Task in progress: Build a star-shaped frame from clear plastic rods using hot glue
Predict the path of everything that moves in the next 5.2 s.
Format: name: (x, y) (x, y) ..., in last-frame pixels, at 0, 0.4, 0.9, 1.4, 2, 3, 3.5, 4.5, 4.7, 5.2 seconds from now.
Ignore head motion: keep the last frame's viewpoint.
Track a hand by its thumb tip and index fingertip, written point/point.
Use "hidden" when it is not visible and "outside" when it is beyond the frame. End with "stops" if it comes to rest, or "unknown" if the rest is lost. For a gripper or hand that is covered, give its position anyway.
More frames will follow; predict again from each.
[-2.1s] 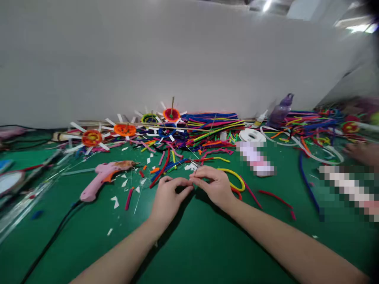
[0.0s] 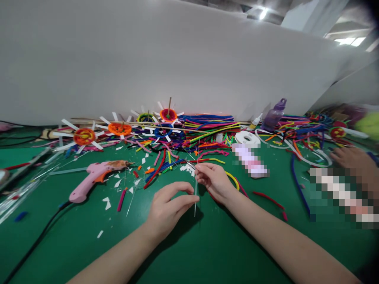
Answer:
pink hot glue gun: (97, 172) (97, 172) (97, 172) (97, 172) (97, 172) (90, 157) (90, 155) (87, 159) stops
clear plastic rod: (196, 183) (201, 187) (194, 172) (174, 180) (169, 182) (175, 191) (174, 194) (168, 173) (164, 177) (162, 182)
left hand: (192, 199)/(199, 200) (195, 212)/(205, 213) (169, 189)/(168, 190) (138, 184)/(139, 185) (126, 179)/(134, 174) (87, 168)/(72, 179) (96, 164)/(88, 156) (121, 178)/(128, 177) (130, 184)/(138, 180) (136, 188)/(136, 186)
right hand: (197, 165)/(195, 168) (204, 158)/(202, 160) (213, 155)/(214, 157) (206, 173)/(204, 175) (213, 166)/(214, 167) (209, 168)/(211, 169) (207, 168)/(210, 168) (208, 151)/(210, 152) (200, 162)/(201, 162) (195, 171)/(196, 171)

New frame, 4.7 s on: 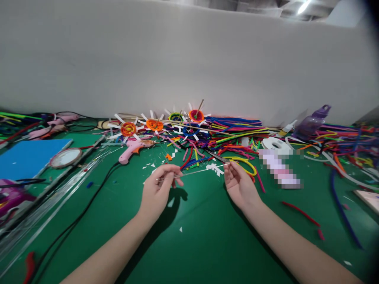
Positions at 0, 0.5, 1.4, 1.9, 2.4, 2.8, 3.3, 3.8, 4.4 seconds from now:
clear plastic rod: (200, 171) (198, 175) (193, 168) stops
left hand: (175, 172)/(180, 170) (178, 176)/(177, 175) (163, 167)/(161, 164) (167, 167)/(167, 168) (166, 167)/(165, 167) (164, 167)/(164, 167) stops
right hand: (232, 162)/(232, 163) (228, 170)/(227, 170) (231, 167)/(231, 168) stops

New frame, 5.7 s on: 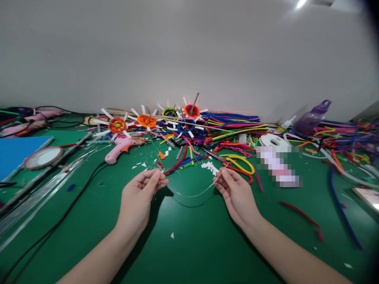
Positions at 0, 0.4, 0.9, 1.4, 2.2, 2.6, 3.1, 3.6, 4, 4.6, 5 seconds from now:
clear plastic rod: (189, 196) (192, 230) (195, 251) (194, 255) (194, 258) (193, 236) (196, 231) (194, 233) (194, 234) (196, 230) (197, 227)
left hand: (162, 172)/(161, 172) (177, 182)/(176, 182) (188, 189)/(185, 193) (192, 193)/(189, 196) (193, 195)/(192, 204) (177, 181)/(177, 184) (172, 179)/(172, 182) (172, 179)/(172, 182) (172, 178)/(173, 181) (170, 176)/(171, 179) (175, 181)/(180, 182)
right hand: (224, 169)/(221, 171) (209, 181)/(205, 183) (198, 196)/(196, 198) (193, 203)/(191, 205) (191, 207)/(191, 211) (197, 201)/(192, 214) (192, 212)/(190, 217) (189, 220)/(187, 216) (188, 220)/(187, 222) (191, 215)/(189, 219) (194, 208)/(193, 214)

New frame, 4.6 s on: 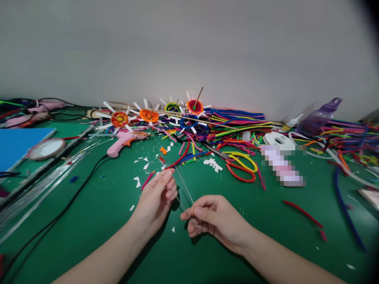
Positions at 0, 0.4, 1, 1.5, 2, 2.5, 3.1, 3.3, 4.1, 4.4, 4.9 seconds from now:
clear plastic rod: (198, 226) (199, 223) (194, 230) (198, 233) (200, 225) (201, 218) (189, 198) (190, 200) (193, 195) stops
left hand: (172, 171)/(173, 174) (177, 176)/(183, 177) (184, 181)/(188, 180) (186, 182)/(191, 181) (184, 181)/(189, 180) (195, 192)/(196, 187) (191, 190)/(191, 187) (192, 192)/(192, 189) (195, 194)/(196, 190) (193, 195)/(194, 192) (194, 192)/(195, 195)
right hand: (194, 210)/(191, 214) (196, 204)/(195, 209) (196, 205)/(191, 200) (199, 202)/(197, 198) (200, 197)/(198, 192) (203, 190)/(202, 182) (191, 222)/(190, 212) (191, 219)/(190, 216) (194, 206)/(192, 212) (193, 208)/(191, 211) (196, 205)/(193, 213)

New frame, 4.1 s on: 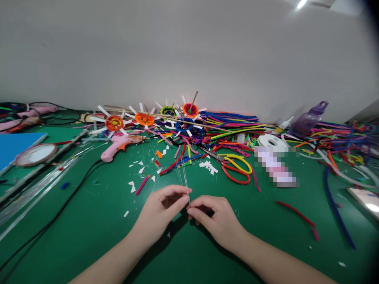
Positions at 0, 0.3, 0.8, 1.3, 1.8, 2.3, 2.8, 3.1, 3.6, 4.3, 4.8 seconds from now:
clear plastic rod: (188, 199) (186, 197) (187, 197) (187, 198) (185, 198) (177, 192) (174, 199) (176, 200) (195, 207) (199, 204) (197, 218)
clear plastic rod: hidden hidden hidden hidden hidden (188, 190) (218, 156) hidden hidden hidden hidden
left hand: (189, 198)/(191, 194) (188, 199)/(189, 195) (189, 195)/(190, 199) (190, 196)/(190, 200) (188, 193)/(186, 201) (183, 192)/(182, 203) (173, 187)/(173, 206) (176, 192)/(173, 209) (189, 201)/(189, 215) (196, 214)/(198, 217) (195, 220)/(197, 227)
right hand: (189, 210)/(187, 215) (188, 212)/(186, 215) (190, 209)/(188, 217) (192, 210)/(188, 217) (193, 208)/(190, 216) (197, 203)/(194, 211) (221, 172)/(222, 178) (218, 170)/(220, 160) (192, 197)/(189, 198) (199, 192)/(196, 191) (199, 188)/(197, 188)

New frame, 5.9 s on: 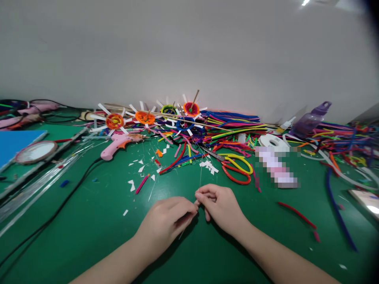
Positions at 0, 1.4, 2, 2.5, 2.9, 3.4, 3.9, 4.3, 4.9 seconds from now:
pink hot glue gun: (117, 141) (117, 141) (117, 141) (117, 139) (119, 138) (114, 129) (131, 133) (124, 134) (124, 133)
clear plastic rod: (197, 205) (193, 201) (196, 197) (195, 201) (195, 200) (196, 198) (193, 196) (202, 212) (221, 203)
left hand: (192, 214)/(197, 216) (190, 208)/(191, 211) (186, 207)/(197, 207) (104, 141)/(103, 135) (117, 143)/(113, 148) (114, 137)/(108, 135) (138, 148)/(123, 134) (134, 146)/(119, 136) (134, 145)/(118, 135)
right hand: (196, 193)/(196, 197) (193, 173)/(193, 173) (201, 172)/(199, 171) (201, 171)/(199, 171) (200, 171)/(198, 171) (200, 170)/(198, 171) (202, 169)/(200, 169) (196, 178)/(193, 181) (238, 168)/(239, 164)

